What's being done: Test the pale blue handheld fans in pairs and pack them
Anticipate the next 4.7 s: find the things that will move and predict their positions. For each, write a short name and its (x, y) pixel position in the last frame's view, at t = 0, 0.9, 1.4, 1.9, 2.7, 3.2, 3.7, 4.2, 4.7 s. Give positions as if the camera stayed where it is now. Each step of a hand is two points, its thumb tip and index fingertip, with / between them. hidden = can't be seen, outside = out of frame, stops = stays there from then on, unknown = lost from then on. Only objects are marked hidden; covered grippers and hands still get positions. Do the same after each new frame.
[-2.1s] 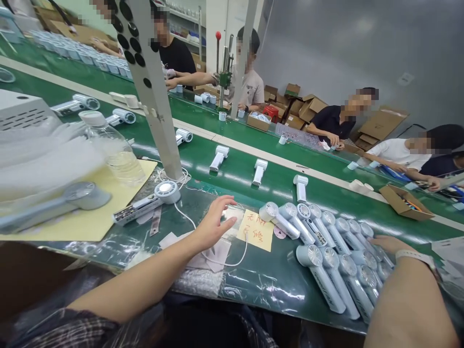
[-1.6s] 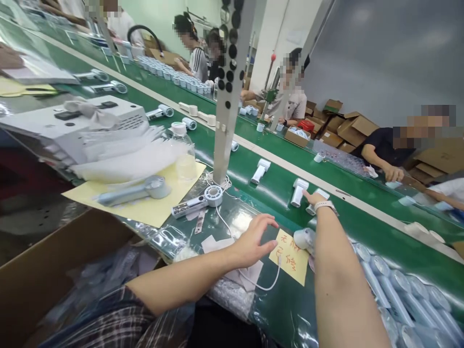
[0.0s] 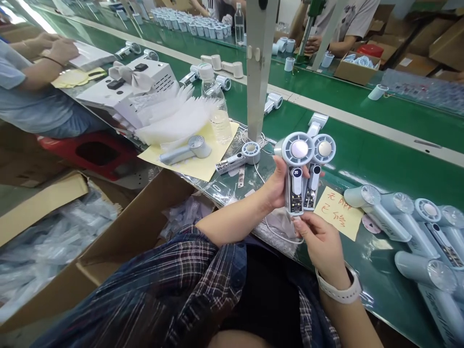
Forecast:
pale blue handheld fan: (296, 169) (288, 167) (294, 170) (324, 175) (333, 181) (325, 178) (329, 183) (326, 188) (353, 209)
pale blue handheld fan: (318, 166) (311, 160) (313, 156) (402, 208) (387, 210) (381, 210) (389, 219) (396, 226) (417, 249)
white charging cable: (284, 238) (283, 237) (301, 244) (312, 233) stops
left hand: (277, 155)/(303, 179) (266, 156)/(296, 180) (278, 164)/(309, 176) (325, 197)/(321, 184) (335, 215)/(324, 190) (331, 196)/(320, 186) (330, 202)/(326, 194) (338, 202)/(319, 183) (338, 215)/(323, 200)
right hand: (293, 219)/(295, 228) (307, 211)/(301, 226) (325, 215)/(318, 223) (351, 222)/(356, 208) (352, 226)/(346, 217) (353, 224)/(344, 212) (356, 225)/(350, 217) (371, 223)/(350, 212) (402, 246)/(371, 229)

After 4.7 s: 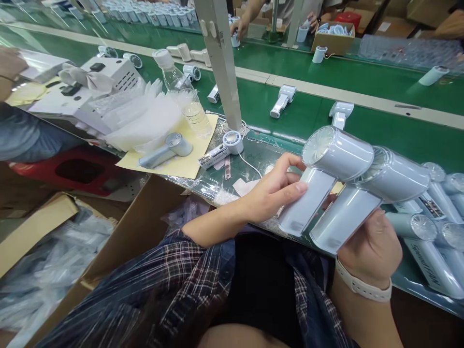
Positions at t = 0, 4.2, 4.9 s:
pale blue handheld fan: (323, 176) outside hidden
pale blue handheld fan: (366, 195) outside hidden
right hand: (378, 204)/(350, 194) outside (433, 144)/(440, 144)

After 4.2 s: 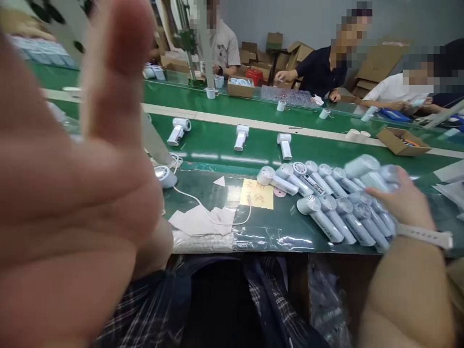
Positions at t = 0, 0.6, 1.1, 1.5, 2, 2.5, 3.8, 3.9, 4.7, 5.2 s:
pale blue handheld fan: (285, 145) (285, 145) (256, 134) (210, 160) (193, 164) (188, 164) (176, 165) (179, 165) (226, 162) (254, 194)
pale blue handheld fan: (241, 136) (241, 136) (243, 135) (191, 168) (170, 173) (163, 175) (140, 174) (144, 175) (200, 187) (207, 201)
white charging cable: (225, 222) (225, 222) (225, 222) (225, 222) (222, 241) (203, 241) (215, 247) (219, 246) (195, 198) (195, 198)
right hand: (358, 187)/(387, 171) (308, 151)/(312, 150) (239, 145)/(244, 142) (214, 192)/(220, 174) (224, 212)/(234, 214) (209, 204)/(212, 218) (205, 212)/(207, 224) (209, 208)/(211, 223) (237, 206)/(241, 188) (251, 209)/(250, 204)

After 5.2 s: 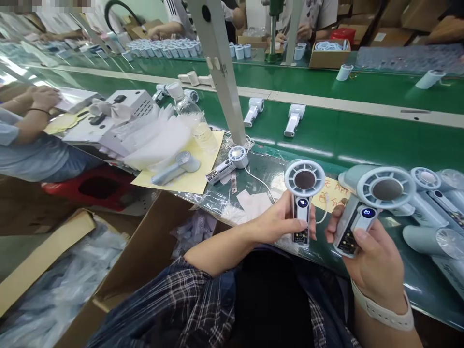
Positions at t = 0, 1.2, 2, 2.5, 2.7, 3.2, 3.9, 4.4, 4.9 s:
pale blue handheld fan: (368, 203) (343, 198) (344, 203) (345, 200) (344, 200) (297, 203) (191, 182) (195, 183) (211, 186)
pale blue handheld fan: (303, 196) (296, 190) (295, 188) (290, 186) (292, 186) (265, 202) (178, 191) (182, 192) (196, 188)
small round black display cover: hidden hidden hidden hidden hidden (265, 206) (182, 192) (184, 192) (197, 189)
left hand: (316, 226)/(308, 207) (303, 211)/(298, 198) (303, 205)/(297, 198) (299, 201)/(295, 199) (300, 197)/(296, 198) (238, 193)/(276, 208) (153, 190)/(195, 190) (154, 190)/(200, 191) (168, 183)/(213, 193)
right hand: (352, 221)/(341, 210) (333, 217)/(326, 209) (337, 213)/(325, 208) (343, 217)/(327, 207) (336, 218)/(324, 210) (291, 213)/(291, 190) (245, 177)/(250, 175) (241, 172)/(244, 177) (252, 179)/(254, 184)

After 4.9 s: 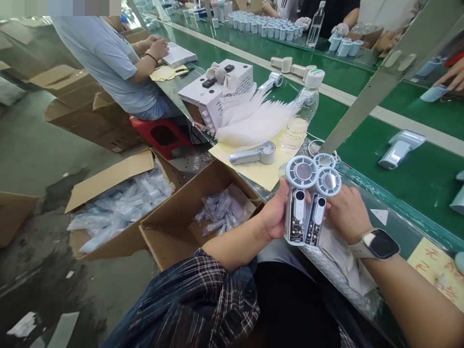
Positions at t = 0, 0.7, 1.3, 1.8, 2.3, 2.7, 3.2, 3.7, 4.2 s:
pale blue handheld fan: (323, 201) (355, 206) (372, 211) (369, 207) (379, 236) (358, 223) (323, 177) (314, 173) (316, 219)
pale blue handheld fan: (299, 193) (326, 209) (339, 217) (338, 219) (341, 229) (331, 221) (319, 204) (305, 196) (290, 210)
flat black pry tool: hidden (350, 251) (351, 242) (351, 249) (351, 253) (370, 258) hidden hidden hidden
small round black display cover: (300, 195) (326, 220) (336, 232) (335, 236) (334, 240) (330, 228) (326, 222) (322, 215) outside
left hand: (279, 178)/(307, 205) (313, 203)/(325, 226) (329, 217)/(335, 235) (337, 227)/(344, 235) (325, 213)/(348, 242) (321, 208)/(330, 233) (331, 221)/(316, 207) (309, 205)/(305, 199) (280, 194)/(298, 221)
right hand: (328, 199)/(326, 205) (350, 243)/(340, 248) (358, 252)/(347, 251) (357, 262)/(348, 264) (356, 253)/(345, 261) (364, 251)/(353, 254) (321, 227)/(321, 221) (328, 210)/(325, 221) outside

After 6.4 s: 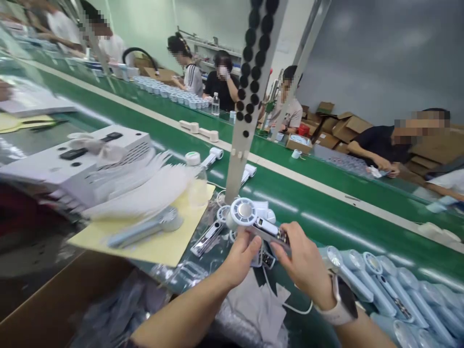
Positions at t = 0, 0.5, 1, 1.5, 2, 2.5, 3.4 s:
pale blue handheld fan: (255, 220) (315, 176) (310, 171) stops
pale blue handheld fan: (266, 216) (266, 216) (266, 216) (285, 247) (314, 267) (312, 271) (349, 290)
pale blue handheld fan: (255, 242) (252, 240) (248, 239) (259, 261) (279, 263) (273, 270) (334, 340)
white charging cable: (290, 306) hidden hidden hidden (309, 335) (311, 334) hidden
right hand: (273, 234)/(274, 226) (315, 180)/(321, 178) (287, 193)/(290, 191) (274, 263)/(279, 238) (299, 284)/(298, 292) (309, 310)/(299, 324) (329, 329)/(321, 290)

